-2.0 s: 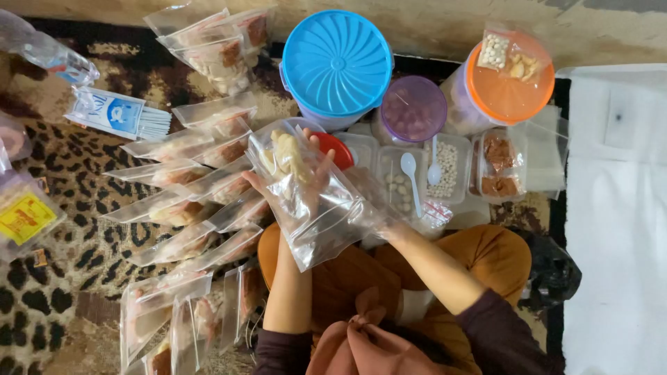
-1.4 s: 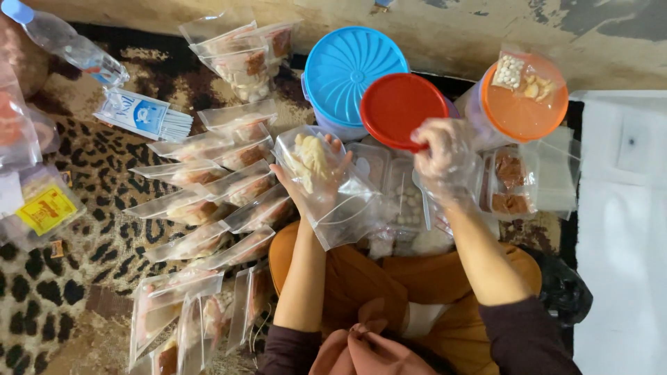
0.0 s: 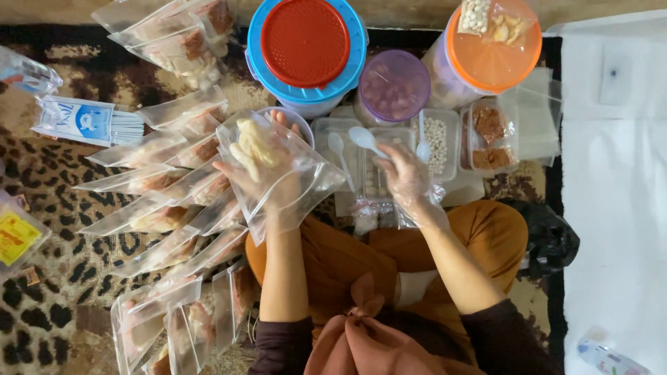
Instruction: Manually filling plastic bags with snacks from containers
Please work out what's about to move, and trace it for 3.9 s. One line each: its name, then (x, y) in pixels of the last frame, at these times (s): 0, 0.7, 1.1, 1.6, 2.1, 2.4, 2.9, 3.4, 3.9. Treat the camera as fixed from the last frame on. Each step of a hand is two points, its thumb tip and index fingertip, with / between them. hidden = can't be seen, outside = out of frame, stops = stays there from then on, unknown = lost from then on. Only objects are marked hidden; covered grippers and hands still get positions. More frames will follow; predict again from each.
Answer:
clear zip bag with pale snacks: (273, 170) (242, 163) (239, 164) (238, 164) (244, 164) (246, 160) stops
left hand: (216, 164)/(254, 156) (184, 160)/(209, 140) (182, 164)/(213, 133) (182, 166)/(209, 118) (186, 162)/(218, 113) (183, 160)/(220, 110) stops
right hand: (377, 157)/(373, 145) (241, 121)/(252, 141) (260, 123)/(271, 140) (248, 125)/(261, 141) (237, 130)/(251, 143) (270, 131)/(282, 142) (244, 147)/(257, 157) (274, 138)/(284, 149) (273, 134)/(280, 143)

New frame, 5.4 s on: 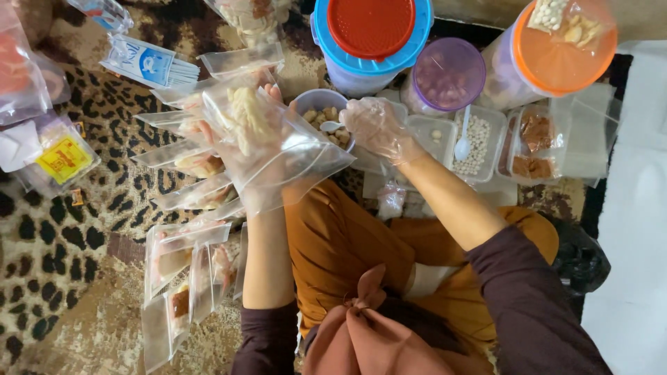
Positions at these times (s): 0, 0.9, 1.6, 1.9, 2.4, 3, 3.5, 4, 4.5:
clear zip bag with pale snacks: (269, 142) (241, 139) (245, 140) (244, 140) (239, 141) (238, 140) (245, 142) (273, 136) (291, 149)
white plastic spoon: (333, 126) hidden (324, 112) (339, 132) hidden hidden hidden (392, 135) (341, 181)
golden-brown snack piece: hidden hidden hidden hidden hidden hidden hidden (371, 136) (321, 184)
left hand: (201, 127)/(240, 94) (168, 127)/(216, 88) (173, 128)/(215, 93) (170, 129)/(212, 91) (169, 130)/(214, 89) (166, 125)/(218, 85) (169, 132)/(219, 83) (204, 122)/(244, 91) (232, 128)/(276, 104)
right hand: (343, 121)/(354, 129) (337, 127)/(340, 135) (338, 121)/(339, 123) (355, 122)/(358, 127) (331, 138)/(332, 140) (322, 134)/(328, 133) (336, 140)/(335, 141) (424, 134)/(414, 131) (387, 165)/(377, 184)

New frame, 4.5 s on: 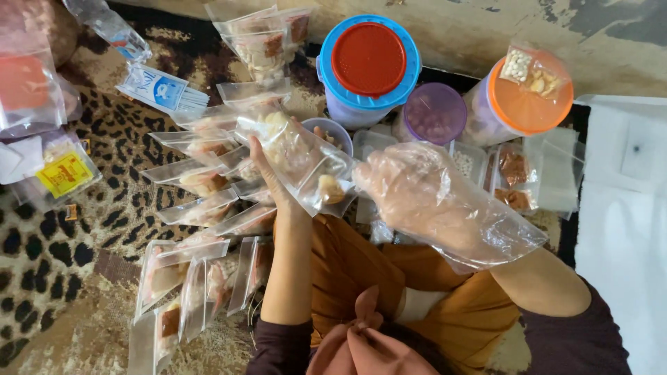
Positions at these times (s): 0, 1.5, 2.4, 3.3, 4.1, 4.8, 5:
clear zip bag with pale snacks: (300, 161) (246, 150) (245, 150) (248, 149) (249, 148) (257, 146) (260, 146)
white plastic spoon: (348, 186) hidden hidden hidden hidden (327, 150) (353, 146)
round tan snack piece: hidden hidden hidden hidden hidden (316, 151) (336, 151)
left hand: (250, 139)/(289, 123) (190, 138)/(231, 102) (190, 136)/(229, 101) (190, 132)/(229, 100) (194, 130)/(232, 101) (202, 130)/(239, 104) (209, 131)/(243, 112)
right hand: (388, 174)/(380, 190) (311, 153)/(316, 157) (310, 145)/(320, 148) (330, 149)/(333, 150) (318, 157)/(323, 158) (344, 155)/(340, 153) (371, 151)/(366, 148)

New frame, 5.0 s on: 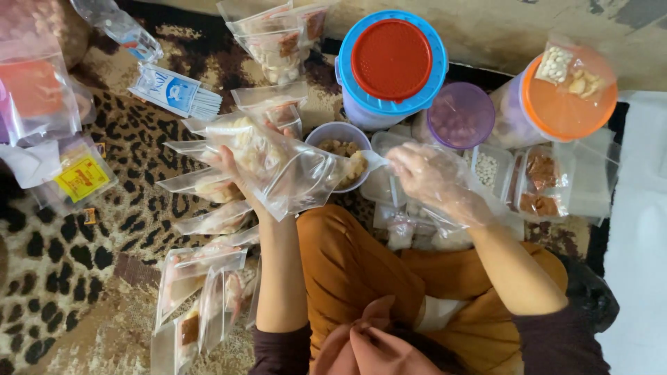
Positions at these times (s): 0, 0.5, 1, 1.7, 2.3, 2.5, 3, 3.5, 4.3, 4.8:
clear zip bag with pale snacks: (276, 161) (364, 202) (412, 243) (402, 235) (410, 222) (410, 215) (410, 211) (420, 229) (420, 238) (420, 238)
round red lid: (391, 59) (391, 59) (391, 59) (391, 59) (391, 59) (391, 59) (388, 57) (353, 136) (337, 161) (334, 161)
white plastic spoon: (373, 159) (443, 229) (452, 251) (437, 283) (440, 183) (439, 175) (442, 183) stops
round tan snack piece: (355, 164) (423, 248) hidden hidden hidden hidden hidden hidden hidden hidden
left hand: (224, 149)/(259, 126) (315, 183)/(344, 160) (380, 222)/(399, 212) (371, 205)/(403, 201) (394, 185)/(390, 181) (395, 180)/(383, 176) (399, 179)/(383, 175) (408, 186)/(396, 183) (414, 187)/(392, 182) (416, 184)/(395, 181)
right hand: (392, 164)/(386, 160) (487, 252)/(481, 253) (504, 289)/(504, 300) (483, 329)/(476, 320) (447, 210)/(447, 203) (442, 177)/(442, 167) (374, 100)/(374, 55) (359, 161)/(350, 157) (330, 170)/(322, 136) (328, 174)/(319, 134)

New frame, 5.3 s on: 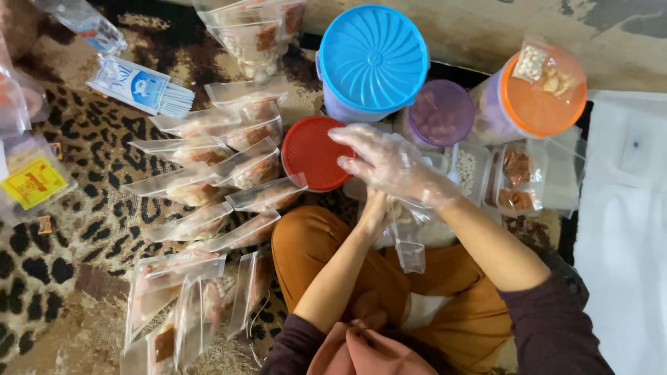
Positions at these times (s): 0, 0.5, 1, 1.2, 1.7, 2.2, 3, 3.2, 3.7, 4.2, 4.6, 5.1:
clear zip bag with pale snacks: (404, 231) (400, 219) (421, 259) (427, 260) (432, 262) (433, 257) (422, 238) (429, 240) (425, 250) (413, 250) (415, 251) (398, 216)
left hand: (398, 171)/(379, 168) (383, 188)/(397, 173) (390, 227)/(408, 216) (387, 229)/(424, 221) (398, 230)/(429, 222) (398, 219)/(422, 210) (400, 223)/(411, 215) (404, 224)/(418, 217) (389, 202)/(415, 197) (376, 204)/(399, 198) (373, 198)/(404, 199) (362, 167)/(397, 176)
right hand: (342, 163)/(331, 138) (445, 307)/(432, 292) (428, 302)/(425, 280) (432, 306)/(429, 284) (437, 303)/(434, 283) (440, 312)/(435, 293) (405, 301)/(412, 268) (423, 296)/(424, 275) (451, 307)/(441, 288) (421, 305)/(422, 276) (428, 316)/(434, 299) (514, 297)/(507, 293)

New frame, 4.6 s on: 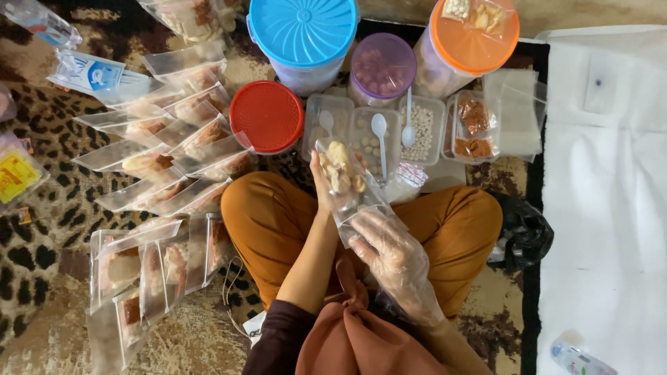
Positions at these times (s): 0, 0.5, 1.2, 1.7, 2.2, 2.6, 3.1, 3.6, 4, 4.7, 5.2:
clear zip bag with pale snacks: (348, 190) (339, 165) (345, 162) (347, 154) (350, 153) (350, 162) (351, 164) (352, 149) (352, 146) (354, 164) (353, 166)
round orange lid with small snack packets: (474, 31) (474, 31) (474, 31) (474, 31) (466, 33) (470, 24) (472, 22) (472, 21) (473, 23) outside (312, 14)
left hand: (314, 150)/(346, 149) (298, 120)/(334, 126) (314, 107)/(348, 116) (318, 99)/(351, 110) (322, 96)/(355, 110) (322, 107)/(352, 117) (323, 112)/(353, 120) (323, 88)/(345, 120) (322, 78)/(349, 111) (329, 106)/(358, 117) (328, 110)/(356, 119)
right hand: (350, 240)/(351, 222) (417, 207)/(412, 204) (405, 138)/(403, 138) (473, 69)/(473, 58) (467, 83)/(463, 70) (467, 72)/(470, 68) (465, 74)/(470, 66) (471, 72)/(481, 72) (471, 63)/(472, 62) (434, 39)/(442, 47) (322, 64)/(324, 48)

